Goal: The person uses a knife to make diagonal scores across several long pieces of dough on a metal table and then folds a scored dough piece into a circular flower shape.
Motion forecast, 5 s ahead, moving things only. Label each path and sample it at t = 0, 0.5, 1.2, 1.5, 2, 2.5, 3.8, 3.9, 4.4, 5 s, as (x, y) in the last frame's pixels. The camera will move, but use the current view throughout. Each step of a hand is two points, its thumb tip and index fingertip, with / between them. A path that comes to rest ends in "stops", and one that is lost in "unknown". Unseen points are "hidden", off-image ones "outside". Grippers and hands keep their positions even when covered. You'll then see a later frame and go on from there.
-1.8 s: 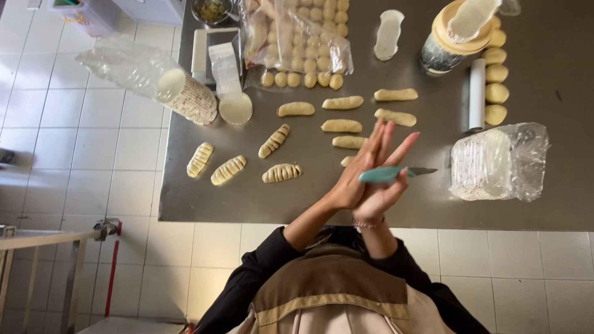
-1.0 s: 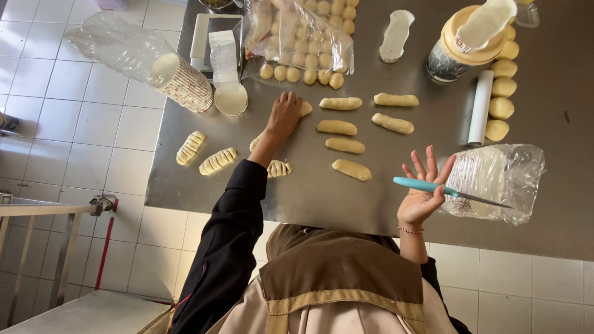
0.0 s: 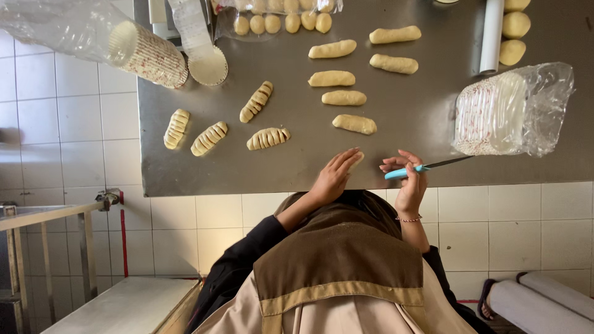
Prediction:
knife with turquoise handle: (425, 167) (391, 166) (379, 192) (362, 176) (363, 183) (357, 179) (356, 185) (362, 178) (358, 177) (374, 165)
left hand: (346, 174)/(357, 153) (357, 176)/(350, 142) (337, 195)/(361, 145) (332, 195)/(356, 143) (332, 194)/(355, 141) (332, 195)/(355, 143) (330, 190)/(357, 135) (330, 190)/(357, 135) (328, 191)/(355, 137) (328, 193)/(352, 135)
right hand: (411, 165)/(399, 153) (388, 180)/(389, 175) (382, 197)/(381, 190) (370, 188)/(360, 171) (376, 198)/(365, 179) (369, 191)/(357, 176) (367, 197)/(355, 180) (372, 193)/(361, 178) (371, 191)/(359, 174) (384, 177)/(374, 163)

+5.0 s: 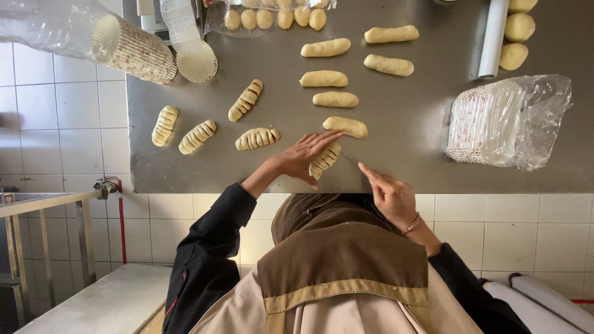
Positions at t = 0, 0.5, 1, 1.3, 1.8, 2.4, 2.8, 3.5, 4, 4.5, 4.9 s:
knife with turquoise handle: (360, 166) (358, 157) (392, 149) (395, 140) (394, 131) (400, 144) (402, 148) (344, 157) (332, 152) (327, 161) (341, 147)
long dough piece: (325, 161) (326, 158) (326, 159) (311, 158) (266, 42) (259, 50) stops
long dough piece: (324, 79) (324, 79) (324, 79) (324, 79) (324, 79) (309, 62) (288, 82) (304, 164) (285, 158) (277, 156) (279, 157)
left hand: (313, 192)/(339, 135) (326, 193)/(329, 132) (334, 168)/(325, 136) (307, 155)/(307, 133) (277, 43)/(268, 18) (321, 92)/(322, 71) (310, 106)/(297, 84) (315, 184)/(326, 134) (315, 178)/(321, 126) (314, 179)/(319, 128) (312, 180)/(316, 125)
right hand: (369, 179)/(360, 164) (373, 170)/(361, 157) (401, 161)/(396, 145) (405, 151)/(398, 136) (402, 141)/(399, 124) (406, 156)/(405, 138) (407, 158)/(405, 141) (356, 170)/(344, 158) (349, 161)/(331, 151) (343, 172)/(326, 160) (353, 157)/(339, 147)

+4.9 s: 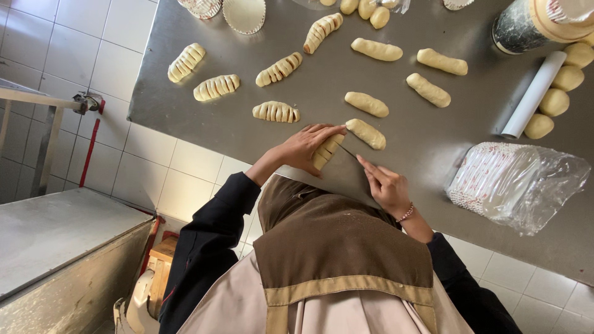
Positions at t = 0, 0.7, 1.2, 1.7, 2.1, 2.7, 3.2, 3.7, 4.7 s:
knife with turquoise handle: (358, 159) (344, 174) (348, 171) (345, 162) (353, 158) (360, 155) (382, 168) (407, 172) (409, 181)
long dough piece: (328, 150) (331, 150) (331, 148) (332, 150) (332, 151) (332, 156) (335, 152) (339, 151) (337, 88)
long dough piece: (366, 134) (366, 134) (366, 134) (366, 134) (366, 134) (366, 134) (366, 134) (366, 134) (348, 160)
left hand: (317, 179)/(343, 128) (315, 180)/(347, 129) (320, 178)/(346, 128) (320, 179)/(345, 128) (320, 181)/(345, 130) (321, 184)/(344, 124) (343, 176)/(335, 127) (339, 144)/(341, 118) (351, 164)/(342, 140)
right hand: (365, 172)/(357, 158) (354, 189)/(345, 174) (355, 184)/(346, 170) (356, 179)/(345, 162) (361, 173)/(352, 159) (369, 169)/(360, 154) (388, 181)/(386, 169) (407, 183)/(413, 168) (409, 193)/(415, 179)

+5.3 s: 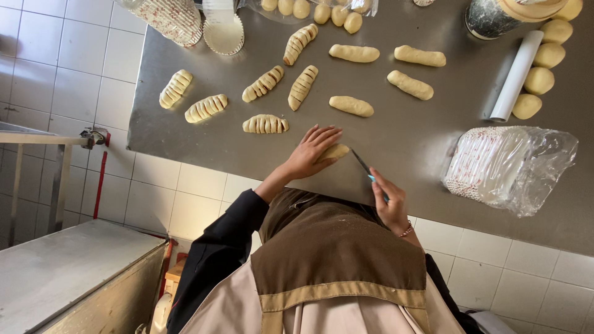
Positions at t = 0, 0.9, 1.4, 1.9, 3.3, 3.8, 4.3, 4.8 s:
knife with turquoise handle: (369, 174) (353, 182) (344, 182) (359, 171) (350, 178) (356, 174) (366, 172) (391, 176)
long dough piece: (332, 153) (338, 164) (337, 162) (337, 161) (340, 161) (340, 163) (339, 165) (335, 160)
left hand: (335, 163)/(342, 138) (321, 191)/(358, 151) (322, 189)/(357, 144) (321, 188)/(356, 140) (325, 189)/(359, 140) (326, 190)/(360, 142) (324, 193)/(358, 140) (344, 173)/(338, 130)
right hand: (376, 182)/(373, 171) (360, 199)/(355, 180) (357, 200)/(347, 182) (366, 184)/(360, 169) (361, 197)/(352, 180) (365, 190)/(358, 173) (375, 185)/(368, 171) (392, 185)/(393, 172)

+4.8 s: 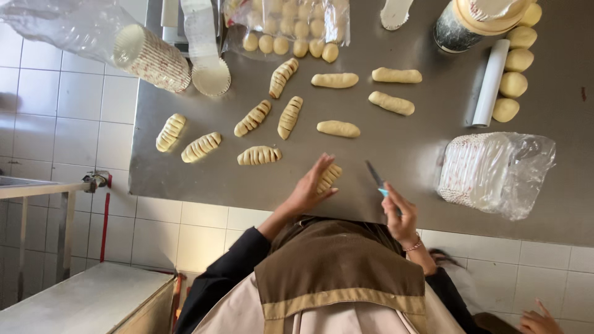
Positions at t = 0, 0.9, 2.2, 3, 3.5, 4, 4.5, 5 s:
knife with turquoise handle: (381, 188) (417, 174) (380, 179) (345, 170) (343, 177) (353, 164) (341, 183) (349, 179)
long dough piece: (328, 177) (350, 103) (329, 93) stops
long dough piece: (339, 129) (339, 129) (336, 160) (324, 156) (327, 157) stops
left hand: (337, 190)/(326, 150) (354, 111)/(362, 96) (341, 182)/(349, 142) (317, 190)/(340, 134) stops
right hand: (384, 197)/(383, 185) (420, 184)/(424, 169) (388, 186)/(384, 172) (355, 185)/(344, 170) (356, 187)/(345, 172) (363, 175)/(353, 162) (351, 195)/(343, 180) (357, 192)/(347, 177)

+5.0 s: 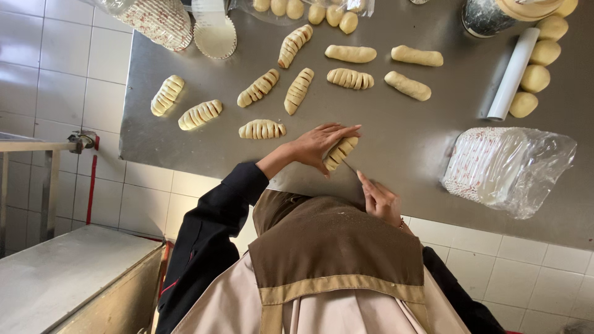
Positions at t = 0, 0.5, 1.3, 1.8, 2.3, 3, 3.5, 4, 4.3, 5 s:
knife with turquoise handle: (357, 173) (362, 169) (369, 162) (389, 170) (397, 174) (411, 168) (391, 175) (360, 187) (347, 181) (337, 184)
long dough piece: (341, 152) (343, 154) (341, 159) (343, 155) (360, 158) (360, 115) stops
long dough piece: (351, 54) (351, 54) (351, 54) (351, 54) (351, 54) (350, 65) (339, 163) (336, 167) stops
left hand: (325, 182)/(358, 125) (326, 184)/(360, 127) (326, 188)/(354, 126) (352, 168)/(341, 123) (360, 168)/(375, 138) (351, 76)/(358, 54) (342, 171)/(340, 146) (332, 187)/(354, 151) (319, 198)/(353, 147) (312, 192)/(358, 149)
right hand: (365, 187)/(356, 172) (369, 184)/(360, 169) (379, 172)/(371, 158) (390, 180)/(391, 166) (398, 184)/(403, 168) (410, 178)/(417, 163) (395, 187)/(399, 171) (367, 198)/(364, 184) (352, 197)/(349, 181) (343, 201)/(338, 184)

